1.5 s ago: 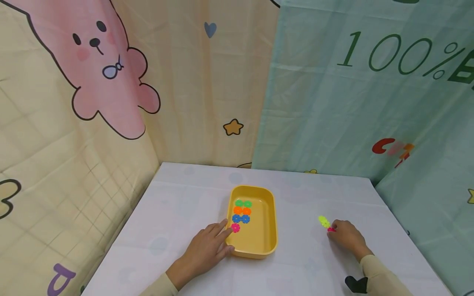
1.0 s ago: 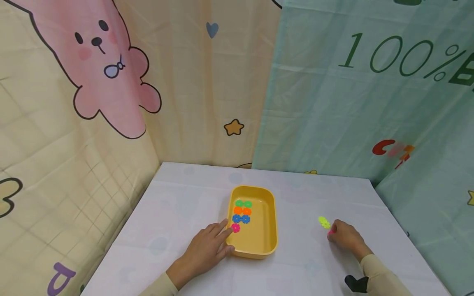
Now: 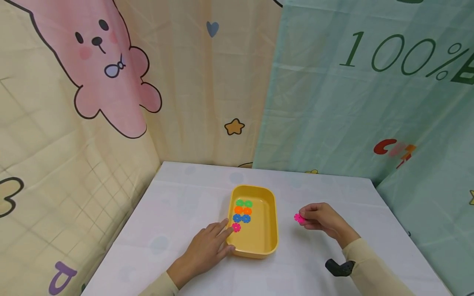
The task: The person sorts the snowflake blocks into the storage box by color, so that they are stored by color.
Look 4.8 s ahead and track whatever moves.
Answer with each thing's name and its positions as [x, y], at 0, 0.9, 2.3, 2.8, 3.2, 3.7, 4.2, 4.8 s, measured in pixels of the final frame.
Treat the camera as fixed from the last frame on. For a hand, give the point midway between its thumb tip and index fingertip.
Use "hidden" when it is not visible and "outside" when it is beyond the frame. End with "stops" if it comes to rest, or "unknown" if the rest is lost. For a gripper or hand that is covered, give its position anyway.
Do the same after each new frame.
pink snowflake block: [300, 219] [269, 201] [245, 227] stops
right hand: [299, 214] [268, 197] [245, 225] [244, 225] [248, 205] [285, 195] [317, 205] [321, 219]

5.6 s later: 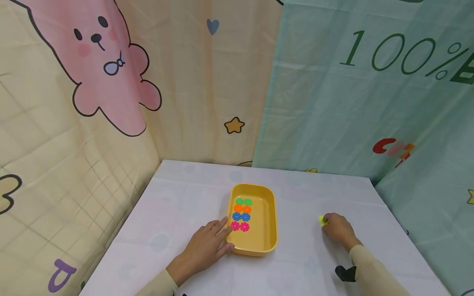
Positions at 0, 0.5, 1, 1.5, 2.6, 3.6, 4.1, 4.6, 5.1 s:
yellow snowflake block: [322, 220] [311, 224] [298, 209] [280, 202] [244, 217] [234, 238] stops
left hand: [232, 240] [231, 240] [232, 239] [232, 239] [232, 239] [230, 237] [227, 235] [223, 235] [221, 238]
right hand: [325, 227] [314, 224] [299, 208] [281, 201] [244, 215] [234, 236] [236, 233] [247, 216] [278, 204]

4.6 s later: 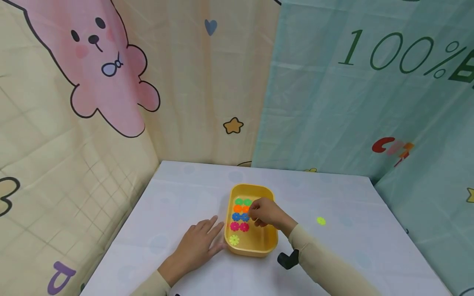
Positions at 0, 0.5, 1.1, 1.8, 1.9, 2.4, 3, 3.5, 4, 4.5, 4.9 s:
yellow snowflake block: [321, 221] [321, 221] [321, 221] [321, 221] [318, 220] [315, 223] [312, 227] [309, 231] [300, 230] [286, 209] [268, 208]
right hand: [246, 217] [277, 204] [318, 208] [315, 219] [316, 221] [316, 226] [314, 229] [311, 234] [302, 227] [286, 205] [269, 204]

